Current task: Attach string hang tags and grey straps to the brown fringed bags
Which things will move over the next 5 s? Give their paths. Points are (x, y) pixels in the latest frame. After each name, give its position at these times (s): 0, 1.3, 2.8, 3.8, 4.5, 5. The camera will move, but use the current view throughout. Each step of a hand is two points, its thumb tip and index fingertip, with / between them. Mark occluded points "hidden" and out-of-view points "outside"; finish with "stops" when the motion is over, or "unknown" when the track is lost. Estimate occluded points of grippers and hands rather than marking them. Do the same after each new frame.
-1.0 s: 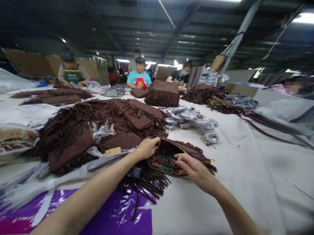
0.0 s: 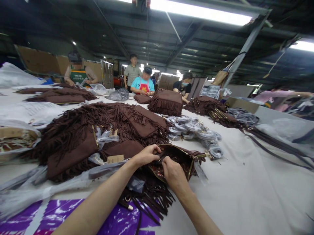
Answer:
brown fringed bag: (173, 166) (173, 169) (182, 169) (186, 176) stops
coiled grey strap: hidden hidden (196, 150) (151, 154) (154, 158) (154, 157)
left hand: (158, 159)/(161, 154) (157, 159)/(160, 155) (189, 146)/(195, 150) (146, 159)/(152, 154) (148, 164)/(160, 156) (148, 165)/(160, 156)
right hand: (165, 163)/(162, 166) (162, 160)/(164, 164) (155, 172)/(154, 174) (161, 163)/(162, 166) (161, 161)/(159, 159) (161, 161)/(161, 163)

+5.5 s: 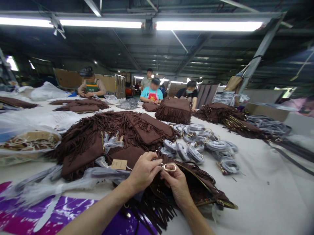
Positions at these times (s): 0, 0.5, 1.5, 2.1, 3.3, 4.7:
brown fringed bag: (189, 187) (189, 190) (187, 190) (187, 188) (185, 186) (175, 188)
coiled grey strap: (156, 166) (156, 169) (147, 167) (147, 167) (147, 167) (173, 188)
left hand: (160, 168)/(165, 162) (163, 169)/(167, 170) (173, 183)/(173, 188) (170, 174)/(170, 179) (163, 176)/(164, 173) (154, 180)/(157, 178)
right hand: (162, 170)/(165, 171) (161, 171)/(167, 173) (189, 167)/(183, 169) (176, 168)/(174, 172) (167, 174)/(165, 177) (180, 200)/(175, 195)

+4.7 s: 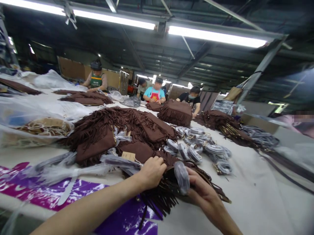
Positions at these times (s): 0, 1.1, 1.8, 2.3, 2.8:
left hand: (161, 172)/(163, 171) (162, 173)/(163, 178) (193, 220)/(194, 218) outside/(213, 222) (205, 227)/outside
right hand: (185, 188)/(181, 184) (186, 179)/(181, 180) (220, 219)/(208, 201) outside/(207, 220) outside/(215, 223)

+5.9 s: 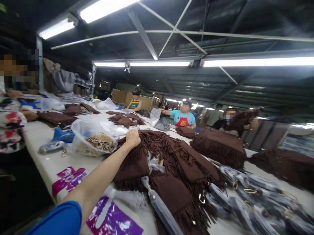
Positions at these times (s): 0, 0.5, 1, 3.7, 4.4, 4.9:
brown fringed bag: (145, 145) (163, 167) outside outside stops
kraft hang tag with string: hidden hidden hidden (159, 172) (203, 212) outside
left hand: (139, 138)/(139, 134) (190, 182)/(188, 180) (205, 234)/(211, 221) (161, 164)/(165, 168) outside outside

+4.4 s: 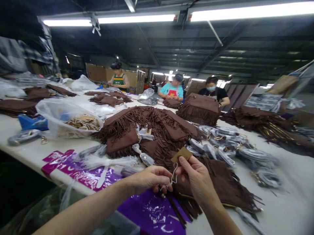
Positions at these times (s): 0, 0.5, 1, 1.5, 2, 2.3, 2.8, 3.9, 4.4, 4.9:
kraft hang tag with string: (182, 157) (185, 182) (172, 206) (176, 206) (197, 205) hidden hidden hidden hidden (184, 200)
left hand: (172, 185)/(174, 181) (163, 198)/(160, 203) (163, 226)/(163, 232) (169, 220)/(166, 220) (167, 184)/(166, 186) (169, 181)/(172, 187) (162, 184)/(172, 187) (169, 169)/(169, 172) (167, 177)/(165, 182) (161, 172)/(162, 175)
right hand: (178, 156)/(178, 162) (195, 179)/(198, 175) unknown

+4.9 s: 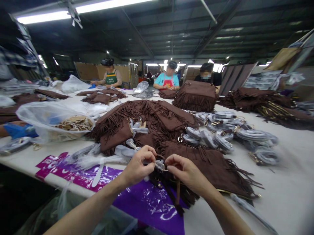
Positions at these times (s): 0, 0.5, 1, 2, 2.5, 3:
kraft hang tag with string: (178, 189) (176, 184) (174, 185) (174, 187) (174, 181) (169, 184)
left hand: (153, 165)/(154, 168) (158, 164)/(160, 166) (158, 164)/(162, 167) (160, 165)/(159, 170) (159, 166)/(159, 171) (156, 166)/(163, 168)
right hand: (167, 169)/(164, 166) (162, 159)/(162, 163) (161, 159)/(160, 163) (163, 162)/(164, 169) (166, 160)/(168, 166) (165, 166)/(165, 167)

